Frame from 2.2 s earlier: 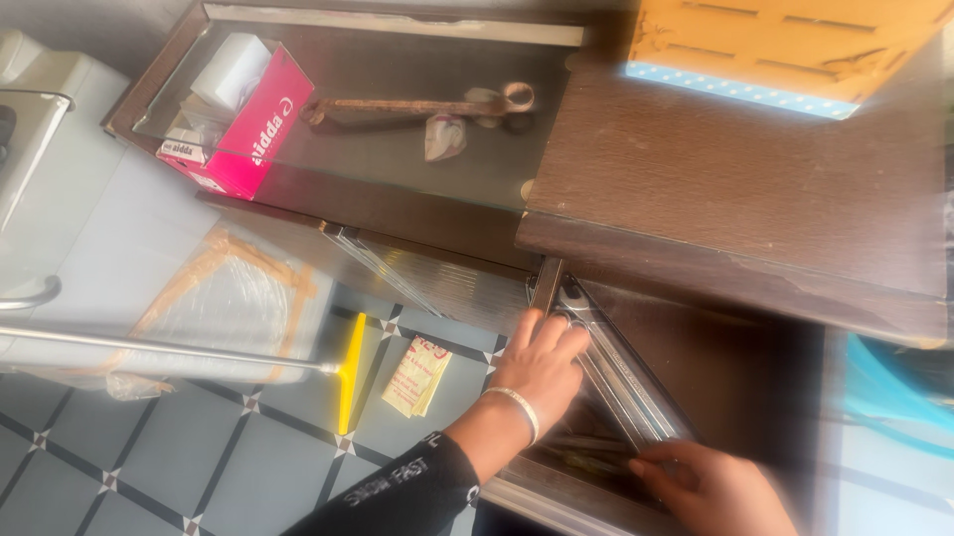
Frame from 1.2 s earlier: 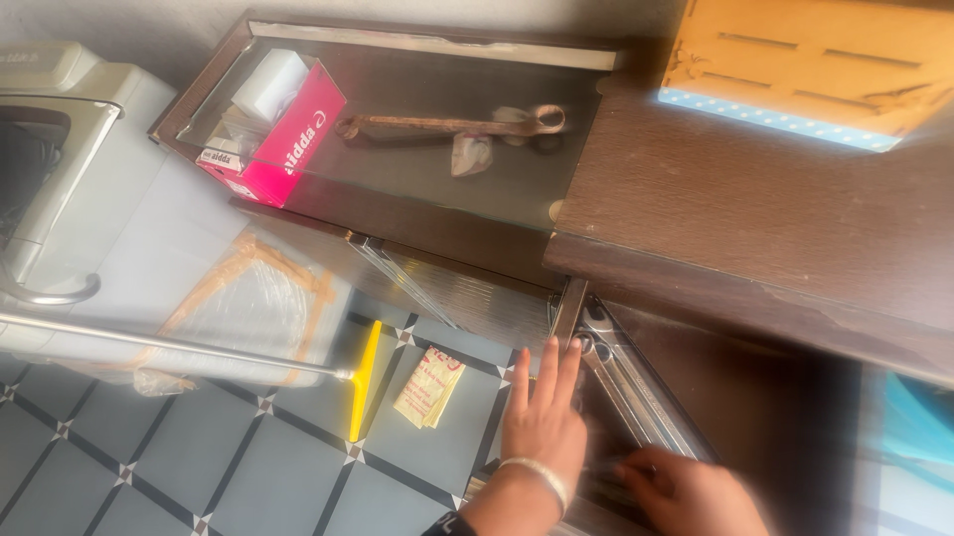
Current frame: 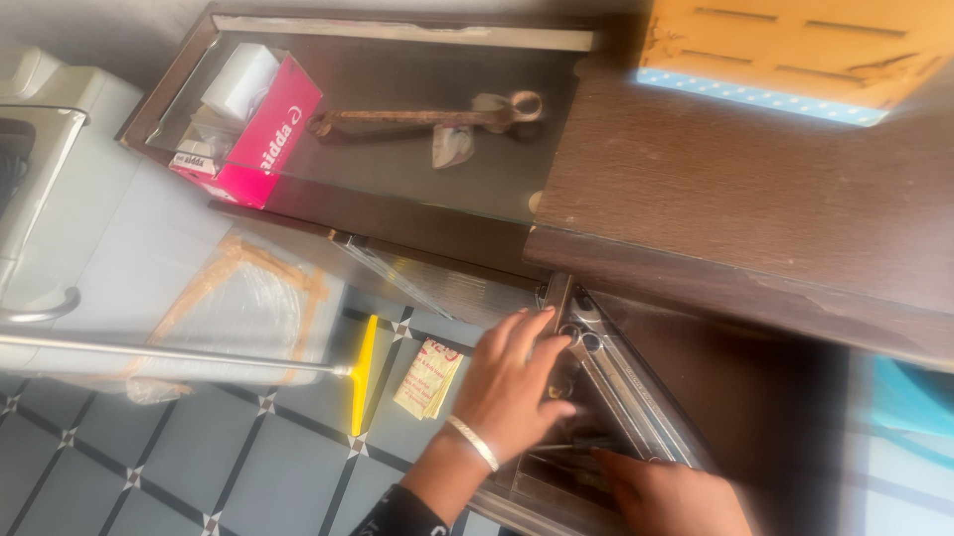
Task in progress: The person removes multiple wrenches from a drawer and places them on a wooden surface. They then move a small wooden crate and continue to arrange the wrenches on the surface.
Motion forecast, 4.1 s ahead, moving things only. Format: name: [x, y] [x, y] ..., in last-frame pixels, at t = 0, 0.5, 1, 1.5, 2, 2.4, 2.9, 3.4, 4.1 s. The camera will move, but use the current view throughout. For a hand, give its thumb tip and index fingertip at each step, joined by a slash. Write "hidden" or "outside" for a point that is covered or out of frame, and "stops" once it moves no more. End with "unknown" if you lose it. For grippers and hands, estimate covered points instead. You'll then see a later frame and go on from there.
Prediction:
bunch of long steel ring wrenches: [626, 390] [626, 390] [626, 390] [626, 390] [673, 403] [692, 412] [685, 418] [698, 427] [680, 418]
left hand: [568, 406]/[560, 341] [548, 431]/[564, 331] [573, 446]/[568, 338] [630, 454]/[633, 351] [658, 431]/[670, 366] [643, 420]/[658, 413] [647, 435]/[644, 439] [653, 433]/[666, 426] [644, 430]/[666, 435]
right hand: [617, 477]/[597, 446] [615, 470]/[607, 427] [627, 463]/[620, 426] [704, 444]/[718, 394] [685, 466]/[701, 414] [736, 499]/[742, 487] [743, 498]/[754, 489] [761, 499]/[762, 482] [754, 500]/[756, 483]

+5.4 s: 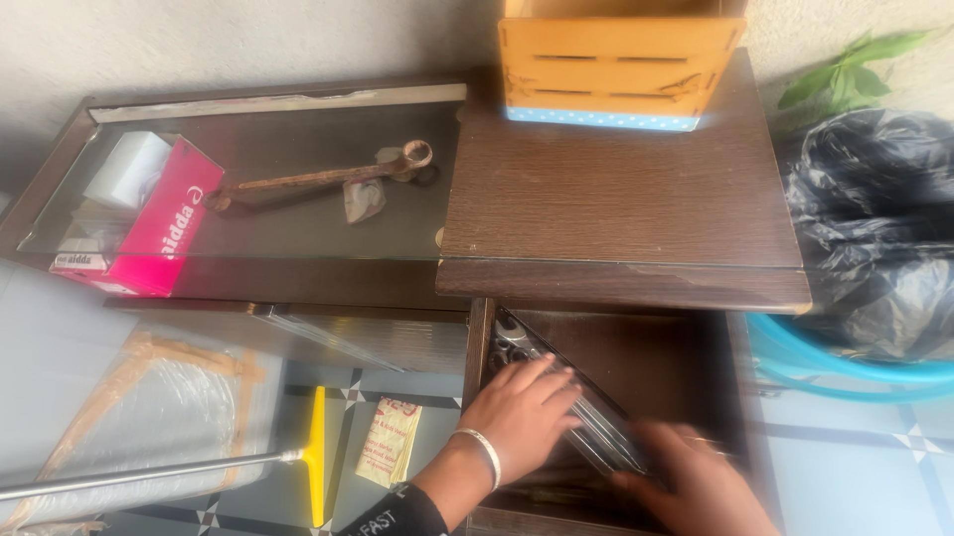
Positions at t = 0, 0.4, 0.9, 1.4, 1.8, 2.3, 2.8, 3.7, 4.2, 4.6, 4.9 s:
orange wooden crate with handle and blue dotted trim: [617, 54] [617, 54] [617, 54] [617, 54] [617, 54] [676, 23] [702, 71] [814, 109] stops
left hand: [577, 421]/[578, 386] [582, 406]/[580, 363] [583, 406]/[583, 358] [587, 389]/[597, 346] [622, 180]/[622, 69] [613, 111]/[603, 80] [636, 156]/[621, 159] [683, 183]/[668, 170] [637, 223]/[637, 212] [616, 241]/[628, 222] [626, 244]/[634, 220]
right hand: [623, 480]/[644, 424] [611, 489]/[614, 417] [607, 482]/[610, 409] [631, 443]/[640, 391] [695, 250]/[715, 189] [737, 110]/[704, 50] [758, 151]/[715, 135] [698, 199]/[687, 187] [701, 209]/[680, 193] stops

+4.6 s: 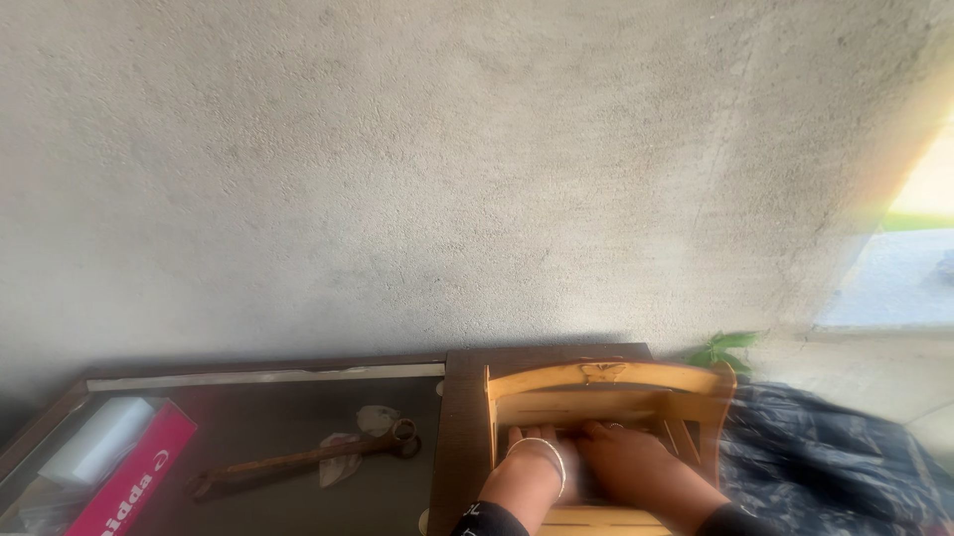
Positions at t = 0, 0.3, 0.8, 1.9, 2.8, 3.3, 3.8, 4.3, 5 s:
bunch of small silver wrenches: hidden hidden hidden hidden hidden [552, 463] [540, 411] [556, 362] [569, 388]
left hand: [543, 475]/[553, 453] [554, 473]/[560, 447] [561, 478]/[563, 453] [566, 493]/[558, 473] [562, 496]/[545, 479] [544, 489]/[529, 466] [537, 432]/[525, 414] [558, 392]/[536, 360] [549, 418]/[541, 377]
right hand: [594, 466]/[578, 449] [590, 462]/[578, 447] [598, 478]/[573, 451] [594, 495]/[574, 470] [584, 506]/[569, 484] [560, 491]/[550, 471] [553, 431]/[543, 425] [560, 393]/[565, 356] [592, 419]/[590, 384]

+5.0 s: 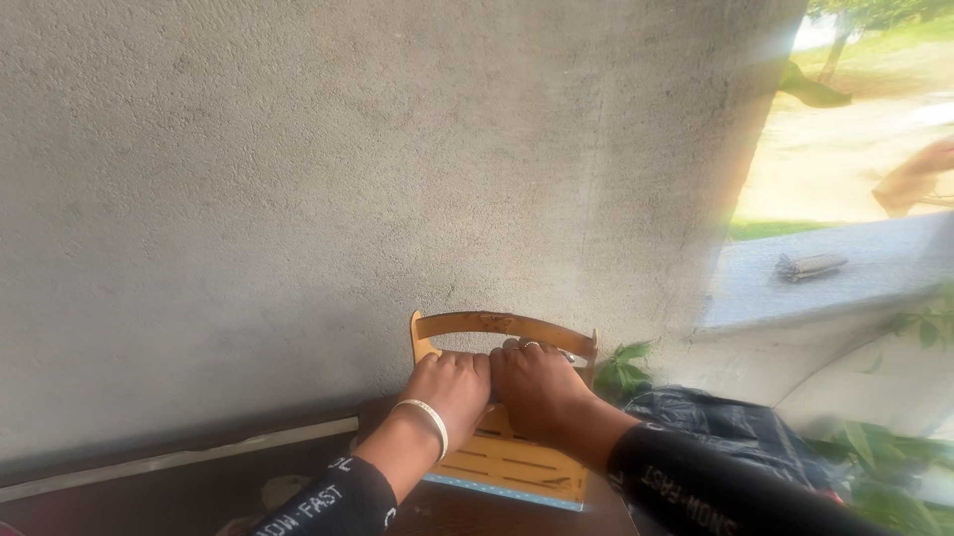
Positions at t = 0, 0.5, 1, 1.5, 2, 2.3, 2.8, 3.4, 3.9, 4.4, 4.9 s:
bunch of small silver wrenches: [493, 380] [468, 392] [408, 375] [396, 419] [472, 531] outside [508, 507] [492, 494] [495, 508] stops
small silver wrench: hidden hidden hidden hidden hidden hidden hidden outside outside outside [530, 532]
left hand: [480, 410]/[468, 374] [433, 397]/[437, 371] [356, 379]/[369, 341] [396, 428]/[372, 389] [465, 523]/[440, 476] outside/[483, 515] [507, 523]/[484, 493] outside/[480, 473] outside/[490, 472] [486, 528]/[465, 484] [472, 503]/[460, 467]
right hand: [516, 401]/[510, 372] [490, 400]/[485, 371] [443, 374]/[432, 339] [426, 408]/[421, 379] [519, 501]/[503, 468] outside/[533, 510] [524, 517]/[509, 475] outside/[531, 515] outside outside outside

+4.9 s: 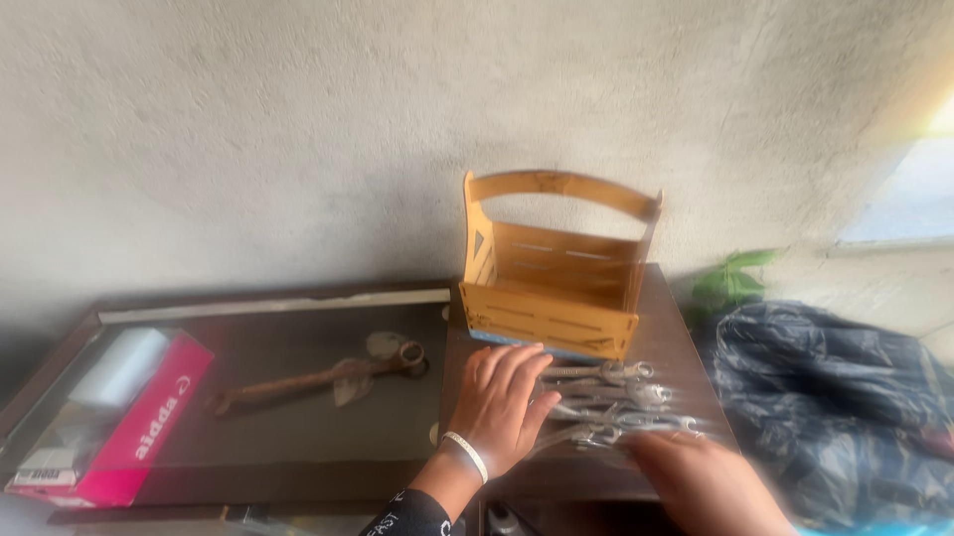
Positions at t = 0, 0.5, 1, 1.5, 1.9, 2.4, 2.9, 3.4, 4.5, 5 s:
orange wooden crate with handle and blue dotted trim: [556, 275] [557, 288] [604, 284] [619, 303] [555, 317] [537, 299] [528, 269] [548, 276] [550, 268] [545, 260]
few loose thin wrenches: hidden hidden [564, 267] [586, 291] [557, 300] [541, 286] [547, 267] [556, 279] [589, 401] [596, 361]
left hand: [554, 394]/[543, 357] [537, 299]/[531, 307] [547, 276]/[551, 259] [502, 306]/[503, 302] [493, 334]/[464, 317] [469, 321]/[457, 303] [463, 302]/[449, 271] [476, 320]/[458, 285] [473, 318]/[456, 271] [464, 313]/[444, 267]
right hand: [648, 466]/[631, 443] [625, 428]/[642, 415] [663, 340]/[640, 333] [660, 372]/[669, 335] [640, 363]/[633, 351] [649, 336]/[630, 356] [618, 370]/[627, 342] [662, 333]/[643, 353] [644, 340]/[627, 350] [639, 342]/[625, 339]

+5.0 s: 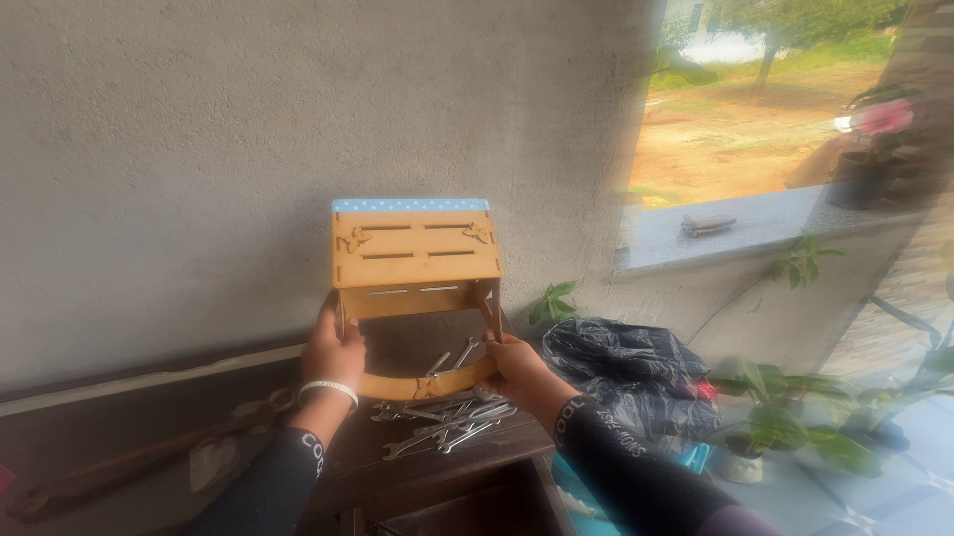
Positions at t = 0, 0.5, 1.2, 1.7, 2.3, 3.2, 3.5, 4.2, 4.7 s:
orange wooden crate with handle and blue dotted trim: [416, 289] [415, 285] [405, 289] [392, 285] [377, 282] [385, 287] stops
left hand: [354, 323]/[335, 292] [355, 320]/[334, 295] [346, 323]/[330, 308] [331, 315]/[325, 312] [279, 266]/[298, 287] [511, 445]/[513, 438] [520, 509]/[530, 500] outside/[508, 531] [506, 515]/[509, 506]
right hand: [490, 334]/[483, 339] [488, 334]/[480, 336] [478, 331]/[472, 342] [468, 284]/[475, 312] [442, 238]/[443, 276] [524, 456]/[517, 431] outside outside [527, 533]/[536, 529]

